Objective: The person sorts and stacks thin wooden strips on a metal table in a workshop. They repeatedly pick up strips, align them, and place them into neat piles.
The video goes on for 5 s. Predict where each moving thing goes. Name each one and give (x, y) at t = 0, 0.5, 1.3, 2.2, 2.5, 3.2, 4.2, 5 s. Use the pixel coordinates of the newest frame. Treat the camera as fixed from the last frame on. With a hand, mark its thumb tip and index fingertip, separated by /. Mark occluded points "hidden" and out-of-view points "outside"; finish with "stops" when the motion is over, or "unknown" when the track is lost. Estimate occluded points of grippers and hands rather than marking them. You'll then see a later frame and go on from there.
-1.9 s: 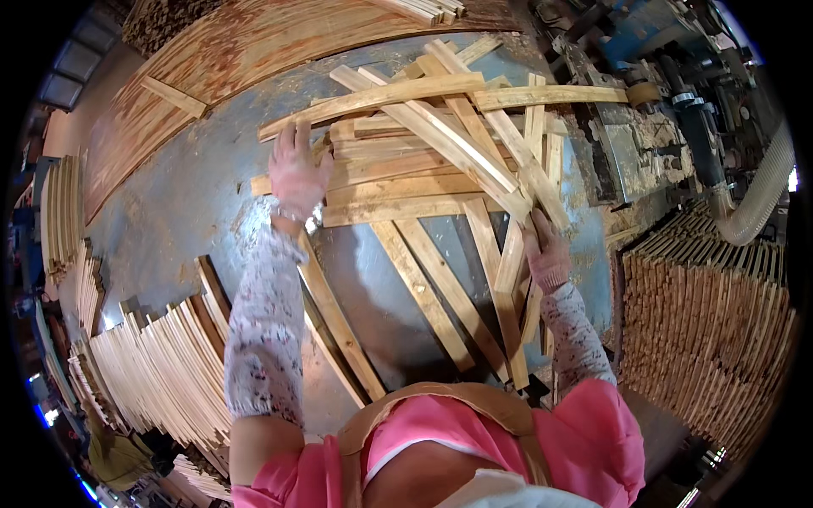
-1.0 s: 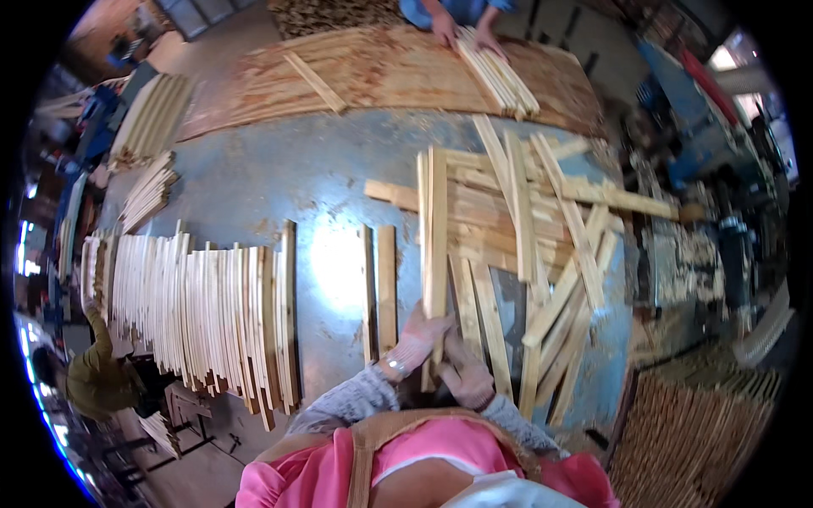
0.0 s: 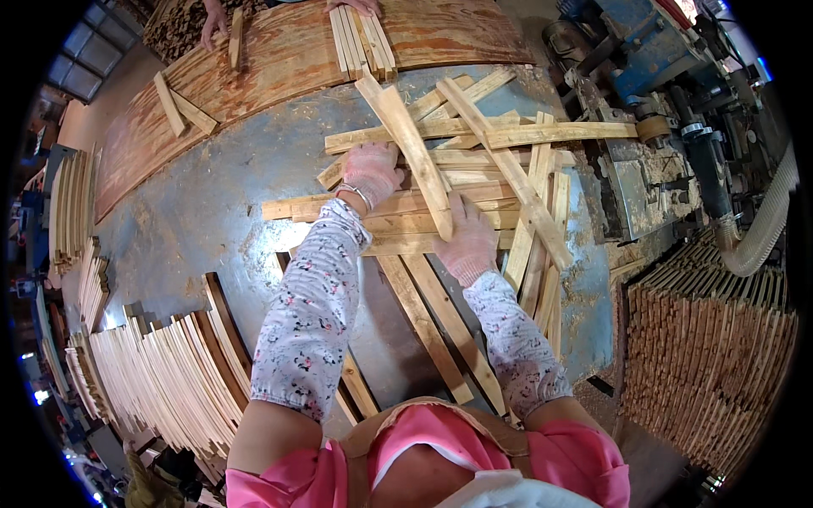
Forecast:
wooden strip: (413, 131) (294, 250) (130, 210) hidden hidden hidden hidden hidden
pair of wooden strips: (413, 152) (452, 189) (417, 269) (279, 366) (294, 366) hidden hidden hidden
wooden strip: (297, 374) (297, 374) (297, 374) (307, 411) (290, 419) hidden hidden hidden
wooden strip: (354, 378) (354, 378) (354, 378) (317, 415) (286, 418) (341, 419) hidden hidden
wooden strip: (423, 324) (423, 324) (423, 324) (423, 324) (423, 324) (423, 324) (358, 377) (326, 395)
wooden strip: (455, 328) (455, 328) (455, 328) (455, 328) (455, 328) (455, 328) (455, 328) (423, 348)
left hand: (403, 176)/(391, 155) (264, 339)/(245, 334) (420, 319)/(411, 304) (334, 415)/(311, 407) (352, 417)/(319, 401) (360, 403)/(313, 387) (358, 405)/(317, 388) (356, 397)/(307, 372)
right hand: (433, 240)/(459, 191) (476, 272)/(501, 232) (434, 306)/(423, 298) (334, 362)/(344, 319) (327, 373)/(335, 343) (376, 403)/(377, 376) (354, 336)/(361, 323) (468, 343)/(477, 319)

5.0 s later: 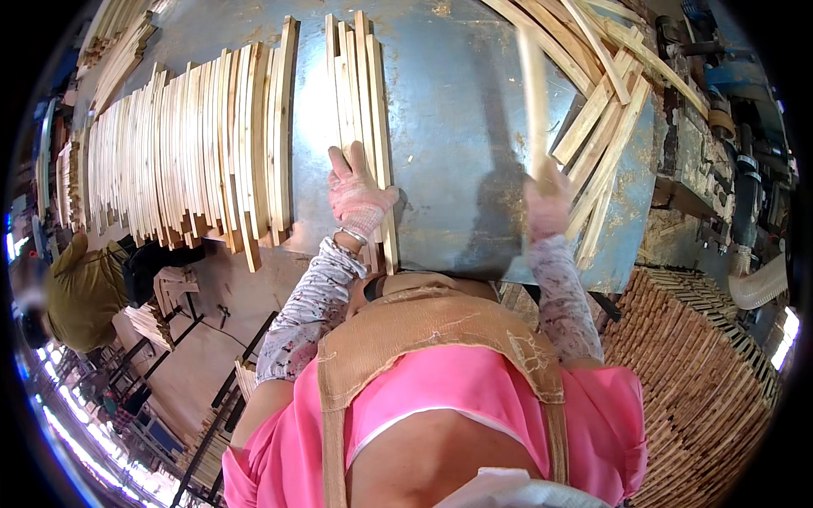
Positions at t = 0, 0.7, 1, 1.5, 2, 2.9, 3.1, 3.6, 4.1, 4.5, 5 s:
wooden strip: (593, 108) (593, 108) (529, 147) (299, 103) hidden hidden hidden hidden hidden hidden hidden
wooden strip: (602, 135) (602, 135) (611, 128) (587, 156) (406, 146) hidden hidden hidden hidden hidden hidden
wooden strip: (612, 152) (627, 140) (602, 112) (602, 92) (602, 92) (602, 92) (618, 80) (414, 138) hidden hidden hidden
wooden strip: (602, 203) (602, 203) (602, 203) (602, 203) (602, 203) (602, 203) (602, 203) (602, 203) (590, 130) (423, 145) hidden
wooden strip: hidden hidden hidden hidden hidden hidden hidden (560, 67) (560, 67) (560, 67) (536, 40)
bundle of aligned wooden strips: (357, 133) (377, 138) (366, 144) (366, 144) (373, 143) (366, 135) (370, 137) (377, 145) (376, 149) (376, 143) (378, 143)
left hand: (392, 191)/(351, 145) (410, 184)/(375, 139) (511, 201)/(493, 183) (324, 191)/(304, 185) (358, 195)/(349, 184) (347, 191)/(341, 188) (345, 187)/(335, 181) (352, 178)/(337, 177) (349, 179)/(333, 179) stops
right hand: (531, 179)/(545, 161) (593, 179)/(612, 181) (535, 172)/(550, 162) (549, 178)/(559, 172) (419, 144)/(422, 138) (497, 126)/(511, 114) (579, 121)/(604, 122) (461, 193)/(470, 179) (554, 194)/(571, 183) (470, 143)/(470, 137) (561, 84)/(568, 86)

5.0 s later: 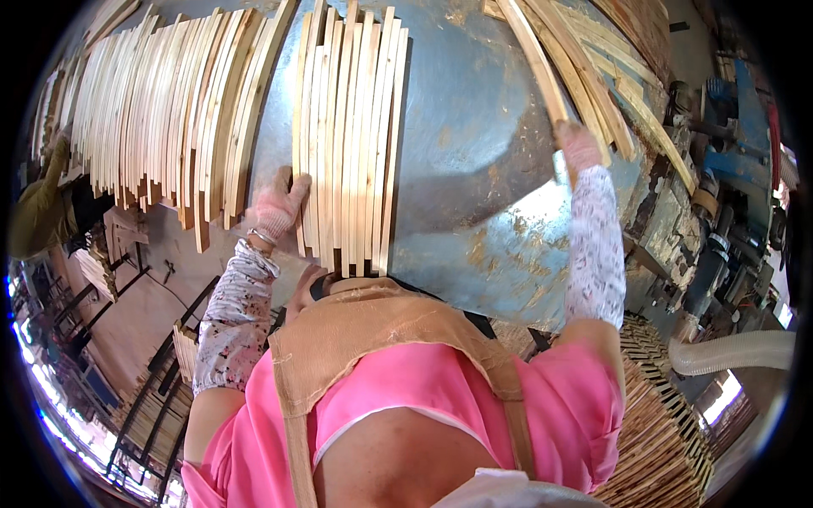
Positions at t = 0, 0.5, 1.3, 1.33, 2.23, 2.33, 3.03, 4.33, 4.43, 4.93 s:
wooden strip: (542, 76) (411, 131) (395, 131) (395, 131) hidden hidden hidden hidden hidden hidden
wooden strip: (572, 79) (572, 79) (420, 128) (420, 127) (406, 126) (398, 128) hidden hidden hidden hidden
wooden strip: hidden hidden (559, 58) (556, 65) (412, 136) (404, 139) hidden hidden hidden hidden
wooden strip: hidden hidden (557, 25) (557, 25) (553, 27) (522, 12) (539, 58) (422, 157) (425, 158) (434, 161)
bundle of aligned wooden strips: (348, 140) (353, 142) (347, 127) (347, 127) (358, 124) (351, 127) (370, 121) (362, 148) (364, 148) (368, 157)
left hand: (307, 177)/(294, 170) (307, 176)/(294, 175) (431, 228)/(432, 202) (427, 229)/(426, 204) (412, 226)/(408, 211) (408, 228)/(409, 208) (412, 227)/(406, 208) (376, 189)/(374, 156) (364, 167)/(362, 135) (413, 44)/(398, 20)
right hand: (554, 123)/(560, 125) (413, 181)/(429, 164) (573, 94)/(592, 77) (572, 95)/(590, 78) (572, 51)/(584, 37) (544, 50)/(556, 48) (641, 89)/(630, 85) (406, 180)/(431, 157) (413, 176)/(431, 154) (425, 189)/(439, 164)

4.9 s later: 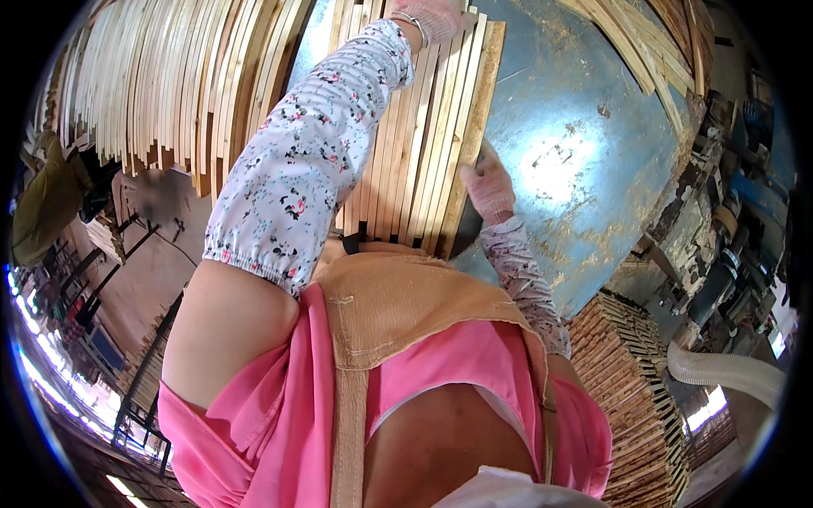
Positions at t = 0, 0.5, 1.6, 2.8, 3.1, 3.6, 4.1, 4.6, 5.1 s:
wooden strip: (473, 137) (504, 141) (548, 160) (467, 135) hidden hidden hidden hidden hidden
wooden strip: (442, 121) (454, 103) (556, 155) (150, 152) stops
wooden strip: hidden hidden hidden (433, 114) (429, 103) (412, 123) (448, 96) (320, 119) (290, 62)
wooden strip: hidden hidden hidden (330, 98) (330, 98) (339, 102) (320, 108) (292, 93) (252, 78)
bundle of aligned wooden strips: (409, 127) (401, 111) (401, 111) (401, 111) (389, 116) (398, 116) (406, 105) stops
left hand: (469, 15)/outside outside (400, 128)/(407, 126) (203, 157)/(185, 158) (381, 193)/(372, 166) (336, 160)/(334, 148) (306, 148)/(318, 134) (293, 167)/(300, 149) (254, 171)/(239, 147)
right hand: (462, 166)/(477, 141) (494, 163)/(494, 144) (568, 165)/(563, 154) (497, 73)/(513, 50) (412, 4)/outside (422, 18)/(440, 3) (400, 47)/(421, 27) (315, 149)/(310, 145) (420, 125)/(427, 91)

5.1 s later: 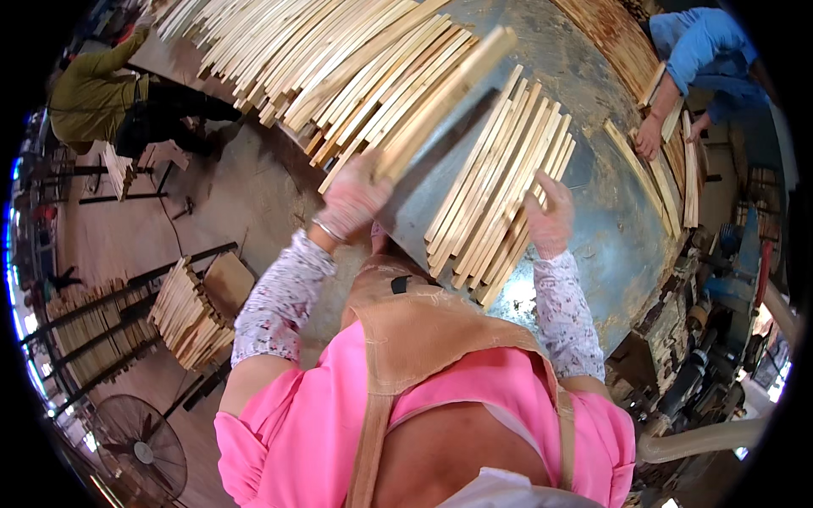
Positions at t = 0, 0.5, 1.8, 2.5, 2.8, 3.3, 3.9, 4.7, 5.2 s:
wooden strip: (438, 112) (364, 54) hidden hidden hidden hidden hidden hidden hidden
wooden strip: (429, 104) (358, 46) hidden hidden hidden hidden hidden hidden hidden
bundle of aligned wooden strips: (499, 180) (499, 180) (499, 180) (499, 180) (499, 180) (485, 187) (553, 171) (501, 214) (504, 218)
small bunch of wooden strips: hidden hidden (577, 295) (565, 316) (574, 309) stops
left hand: (387, 175)/(374, 151) (332, 102)/(310, 81) (504, 306)/(509, 284) (529, 330)/(543, 294) (505, 277)/(517, 234) (484, 148)/(456, 125) (547, 139)/(538, 107) (453, 194)/(476, 179) (475, 208)/(466, 187)
right hand: (526, 194)/(535, 174) (531, 241)/(543, 236) (561, 310)/(562, 299) (461, 338)/(464, 336) (457, 336)/(454, 336) (531, 259)/(543, 249) (559, 189)/(587, 187) (515, 262)/(522, 256) (524, 262)/(526, 258)

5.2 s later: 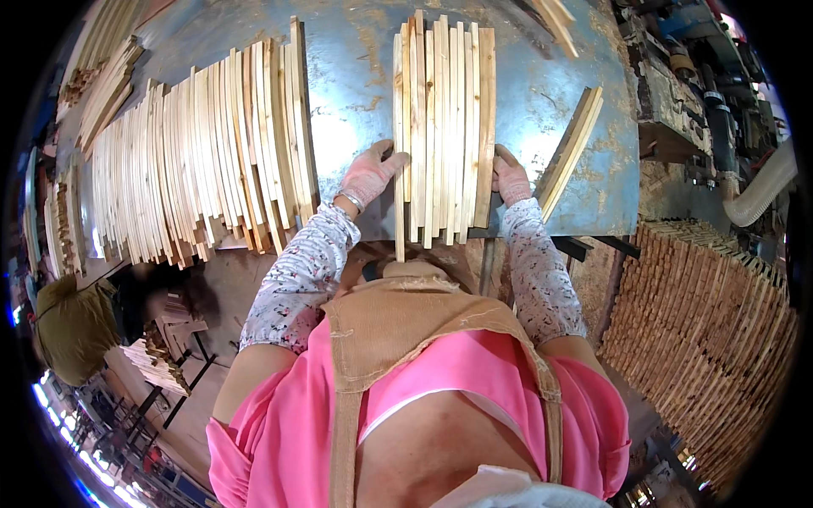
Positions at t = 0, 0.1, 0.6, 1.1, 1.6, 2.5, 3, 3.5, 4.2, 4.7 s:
bundle of aligned wooden strips: (442, 133) (439, 129) (432, 134) (436, 131) (428, 128) (440, 137) (454, 134) (474, 137) (322, 155) (322, 155)
small bunch of wooden strips: (570, 152) (570, 152) (570, 152) (570, 152) (570, 152) (558, 160) (586, 145) (583, 156) (528, 161) (528, 161)
wooden strip: (485, 127) (482, 127) (494, 127) (501, 130) (485, 115) (543, 152) (566, 121) hidden hidden hidden
left hand: (405, 155)/(386, 143) (397, 153)/(383, 145) (385, 131)/(378, 124) (414, 30)/(404, 24) outside (423, 140)/(387, 123) (410, 135)/(381, 114) (433, 154)/(409, 130) (277, 241)/(258, 223) (288, 187)/(258, 168)
right hand: (490, 153)/(491, 146) (489, 154)/(494, 148) (507, 150)/(503, 143) (489, 181)/(503, 173) (454, 161)/(483, 127) (556, 183)/(573, 186) (525, 176)/(563, 158) (554, 183)/(575, 178) (305, 137)/(315, 115) (264, 55)/(270, 38)

